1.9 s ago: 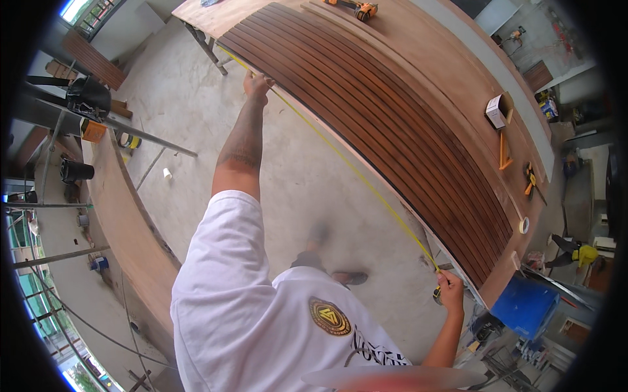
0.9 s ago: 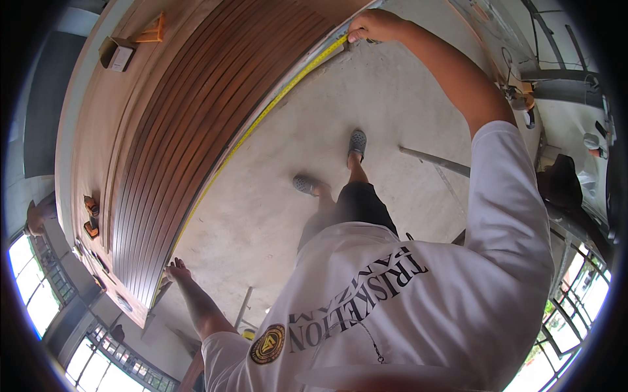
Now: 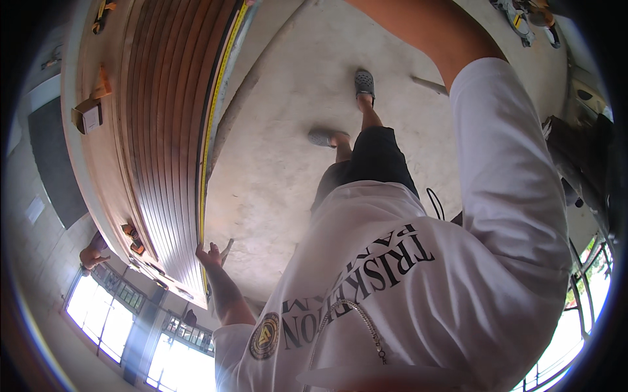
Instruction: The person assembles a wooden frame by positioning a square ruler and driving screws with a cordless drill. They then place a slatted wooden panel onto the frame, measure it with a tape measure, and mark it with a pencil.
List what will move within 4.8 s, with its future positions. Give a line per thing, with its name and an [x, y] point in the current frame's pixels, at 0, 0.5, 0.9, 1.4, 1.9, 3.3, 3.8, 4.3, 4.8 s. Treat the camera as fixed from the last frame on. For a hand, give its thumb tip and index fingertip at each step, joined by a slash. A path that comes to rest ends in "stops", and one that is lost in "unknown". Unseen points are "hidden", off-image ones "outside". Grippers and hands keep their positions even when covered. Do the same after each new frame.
yellow and black tape measure: [208, 127] [265, 2] [269, 2] [343, 10] outside [119, 246] [132, 209] [154, 162] [160, 157]
left hand: [199, 242]/[197, 242] [205, 230]/[214, 231] [199, 219]/[204, 217] [215, 240]/[220, 232] [245, 287]/[243, 285] [195, 295]/[196, 296] [194, 278]/[192, 281] [196, 264]/[194, 265] [196, 263]/[197, 263]
right hand: [250, 4]/outside [253, 7]/outside [254, 7]/outside [310, 22]/[320, 13] [335, 7]/[340, 1] [154, 118]/[168, 107] [167, 111]/[183, 102] [191, 81]/[203, 75] [200, 74]/[213, 68]

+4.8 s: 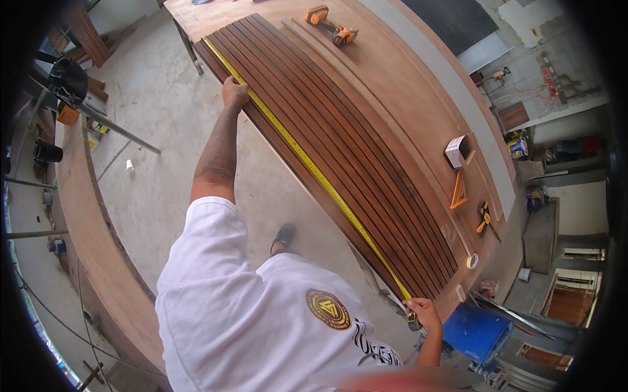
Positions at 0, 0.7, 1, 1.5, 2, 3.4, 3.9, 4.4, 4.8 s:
yellow and black tape measure: [414, 319] [406, 302] [408, 290] [397, 280] [394, 279] [422, 314] [425, 307] [420, 308] [419, 308]
left hand: [245, 83]/[242, 79] [258, 182]/[259, 183] [280, 239]/[278, 241] [272, 270]/[267, 266] [275, 279]/[269, 273] [371, 261]/[384, 238] [371, 263]/[385, 248] stops
right hand: [408, 302]/[404, 304] [401, 288]/[397, 290] [402, 281]/[398, 281] [398, 275]/[394, 277] [396, 275]/[394, 277] [423, 308]/[422, 307] [431, 299]/[426, 300] [428, 300]/[426, 302] [427, 303]/[424, 305]

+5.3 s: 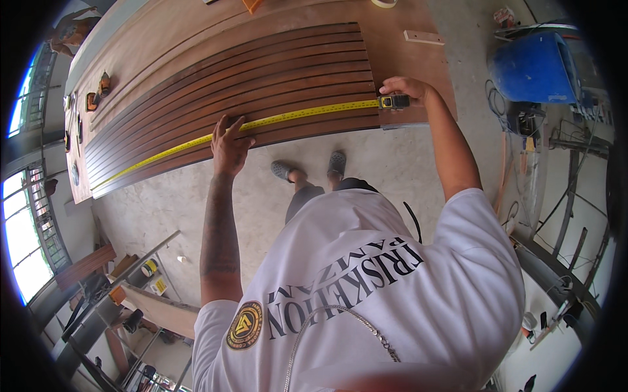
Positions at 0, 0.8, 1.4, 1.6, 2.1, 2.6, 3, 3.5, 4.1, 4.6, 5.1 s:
yellow and black tape measure: [394, 102] [394, 101] [396, 101] [396, 101] [396, 101] [387, 102] [385, 103] [316, 144] [296, 164] [314, 164] [355, 159]
right hand: [381, 88]/[384, 96] [405, 68]/[405, 75] [398, 67]/[405, 62] [394, 69]/[399, 63] [397, 71]/[402, 65] [392, 108]/[386, 92] [392, 109]/[384, 99] [320, 151]/[313, 138] [298, 174]/[295, 156] [319, 178]/[314, 160] [352, 161]/[352, 156]

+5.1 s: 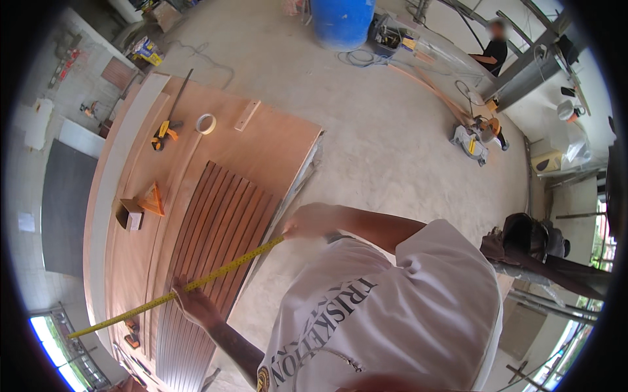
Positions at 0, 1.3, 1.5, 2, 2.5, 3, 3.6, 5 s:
yellow and black tape measure: [289, 235] [218, 196] [204, 196] [237, 167] [253, 168] [249, 169] [246, 167] [241, 167]
left hand: [171, 291]/[173, 277] [177, 337]/[177, 333] [177, 331]/[177, 328] [183, 327]/[185, 327] [183, 330]/[187, 332] [188, 325]/[192, 328] [188, 320]/[190, 323] [180, 328]/[188, 326]
right hand: [291, 237]/[292, 232] [240, 169]/[241, 166] [232, 161]/[233, 158] [236, 168]/[238, 167] [245, 168]/[249, 168] [242, 167]/[246, 169] [243, 167]/[246, 167] [235, 170]/[239, 169]

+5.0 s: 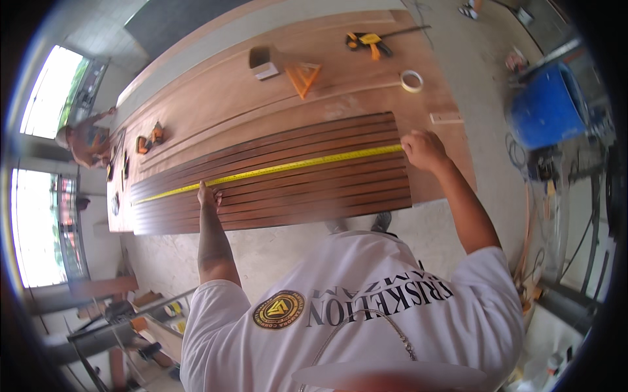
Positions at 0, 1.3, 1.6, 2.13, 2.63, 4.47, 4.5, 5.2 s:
yellow and black tape measure: [408, 146] [391, 211] [221, 244] [210, 292] hidden [123, 197] [124, 196] [122, 191]
red and black utility knife: hidden [125, 172] [125, 172] [125, 172] [125, 172] [116, 203] [115, 205] [117, 223]
left hand: [202, 180]/[210, 184] [285, 270]/[286, 269] [211, 227]/[222, 217] [209, 287]/[212, 285] [219, 312]/[221, 313] [129, 203]/[124, 191] [130, 202]/[125, 190] [132, 186]/[126, 170]
right hand: [406, 145]/[408, 146] [387, 221]/[402, 181] [215, 256]/[199, 229] [180, 242]/[175, 233] [121, 219]/[121, 212] [121, 203]/[123, 198] [121, 205]/[123, 200] [122, 226]/[124, 222]

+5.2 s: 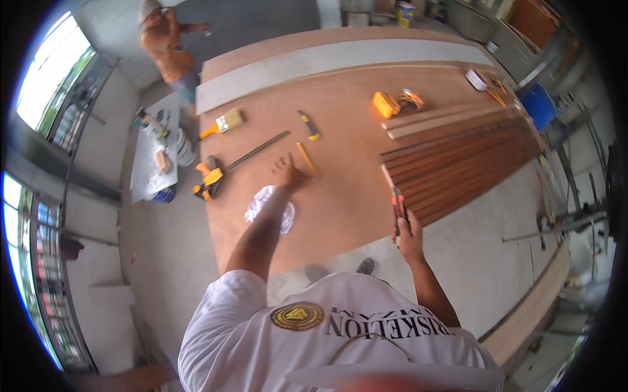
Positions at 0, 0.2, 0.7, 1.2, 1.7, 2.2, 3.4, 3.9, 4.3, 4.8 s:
red and black utility knife: [399, 211] [392, 203] [401, 223] [391, 215] [387, 215] [360, 214] [366, 198] stops
left hand: [309, 176]/[284, 150] [258, 114]/[234, 102] [208, 108]/[191, 95] [214, 122]/[198, 106] [293, 204]/[287, 186] [314, 222]/[311, 207] stops
right hand: [399, 218]/[393, 212] [392, 216]/[388, 210] [403, 231]/[396, 221] [390, 222]/[385, 216] [389, 227]/[383, 223] [368, 224]/[362, 223] [366, 201]/[363, 206] stops

